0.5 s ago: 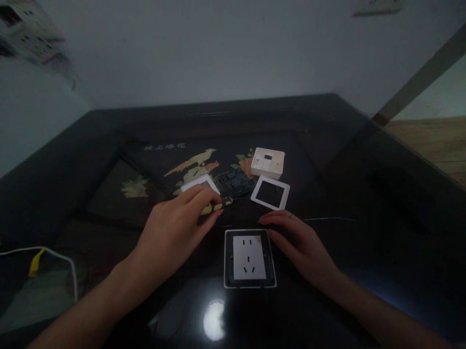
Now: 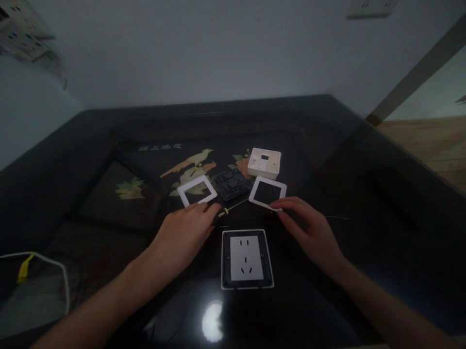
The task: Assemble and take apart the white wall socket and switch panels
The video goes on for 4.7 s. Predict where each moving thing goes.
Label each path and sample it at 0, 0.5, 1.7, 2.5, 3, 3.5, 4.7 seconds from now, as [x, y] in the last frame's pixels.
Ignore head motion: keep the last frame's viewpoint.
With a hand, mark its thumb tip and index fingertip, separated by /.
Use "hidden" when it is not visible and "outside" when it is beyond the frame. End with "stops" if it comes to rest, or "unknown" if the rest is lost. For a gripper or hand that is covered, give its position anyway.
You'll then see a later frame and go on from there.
white socket cover frame: [197, 192] [197, 192] [197, 193] [247, 224] [254, 224] [253, 205] [244, 260]
left hand: [208, 223]/[219, 212] [213, 224]/[221, 212] [191, 199]/[190, 177] [218, 200]/[264, 211] [226, 199]/[264, 218] [233, 200]/[240, 187] [238, 303]/[238, 227]
right hand: [280, 212]/[270, 209] [279, 209]/[272, 204] [279, 205]/[281, 184] [283, 224]/[280, 198] [285, 224]/[281, 206] [272, 241]/[282, 186] [264, 289]/[249, 240]

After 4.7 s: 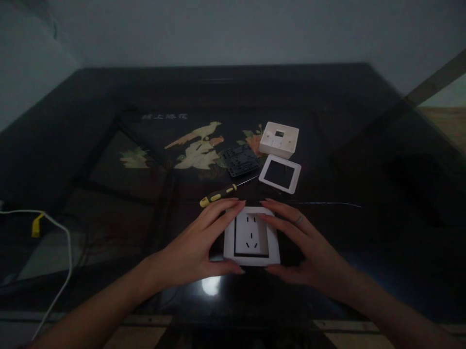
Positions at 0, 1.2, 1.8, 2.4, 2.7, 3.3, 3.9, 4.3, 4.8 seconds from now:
left hand: [241, 274]/[246, 203] [243, 267]/[252, 209] [243, 270]/[250, 207] [241, 271]/[247, 206] [244, 267]/[248, 206] [245, 266]/[249, 207] [244, 265]/[248, 206] [246, 264]/[249, 207] [248, 261]/[249, 208]
right hand: [267, 264]/[258, 217] [267, 260]/[261, 214] [269, 260]/[260, 210] [269, 264]/[261, 209] [267, 258]/[261, 209] [269, 258]/[260, 207] [268, 262]/[261, 206] [268, 259]/[260, 209] [263, 260]/[257, 209]

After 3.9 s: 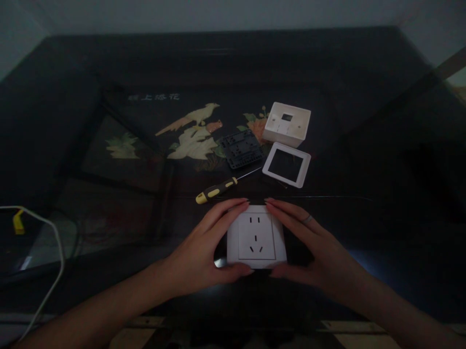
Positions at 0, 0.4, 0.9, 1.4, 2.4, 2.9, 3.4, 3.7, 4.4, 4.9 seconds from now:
white socket cover frame: [256, 237] [256, 237] [256, 238] [256, 238] [255, 239] [256, 235] [258, 237] [259, 239] [257, 238] [282, 230]
white five-hole wall socket with box: [256, 237] [256, 237] [256, 238] [256, 238] [255, 239] [257, 236] [259, 238] [259, 242] [257, 239] [281, 234]
left hand: [246, 268]/[251, 204] [247, 267]/[252, 205] [250, 264]/[251, 206] [246, 264]/[249, 205] [226, 263]/[239, 208] [232, 255]/[244, 207] [239, 254]/[243, 202] [244, 259]/[248, 203] [245, 262]/[247, 203] [239, 257]/[236, 200]
right hand: [271, 263]/[265, 204] [272, 260]/[264, 207] [266, 262]/[261, 207] [266, 264]/[263, 205] [272, 284]/[255, 210] [267, 280]/[254, 203] [258, 273]/[253, 200] [265, 265]/[257, 202] [258, 274]/[252, 201] [284, 250]/[272, 191]

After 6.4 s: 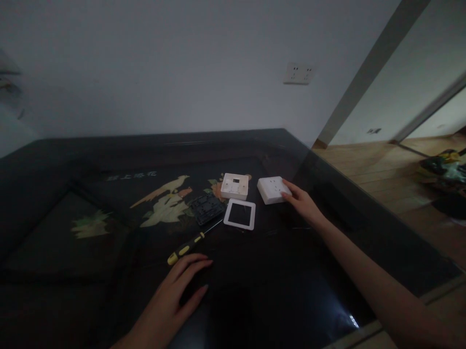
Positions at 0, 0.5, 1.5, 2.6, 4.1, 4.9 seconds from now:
yellow and black screwdriver: [193, 243] [193, 243] [193, 243] [193, 243] hidden [176, 250]
white square mounting box: [234, 186] [234, 186] [235, 177] [217, 281] stops
black switch module with white rockers: [206, 208] [206, 208] [206, 208] [206, 208] [187, 230] [143, 231]
left hand: [200, 283]/[210, 264] [198, 280]/[211, 264] [230, 164]/[231, 162] [181, 304]/[190, 280] [187, 226]/[186, 212] [139, 227]/[129, 214]
right hand: [281, 190]/[279, 184] [287, 185]/[286, 177] [233, 179]/[232, 171] [251, 278]/[244, 242] [201, 216]/[202, 227] [179, 244]/[178, 246]

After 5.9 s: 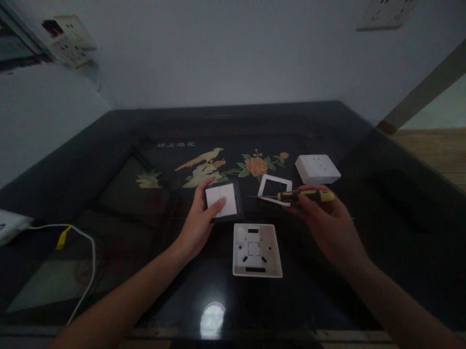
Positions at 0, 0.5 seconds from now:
yellow and black screwdriver: [296, 196] [304, 188]
black switch module with white rockers: [222, 201] [235, 197]
left hand: [226, 199]/[214, 181] [239, 203]/[224, 178]
right hand: [299, 195]/[301, 191] [301, 191]/[321, 180]

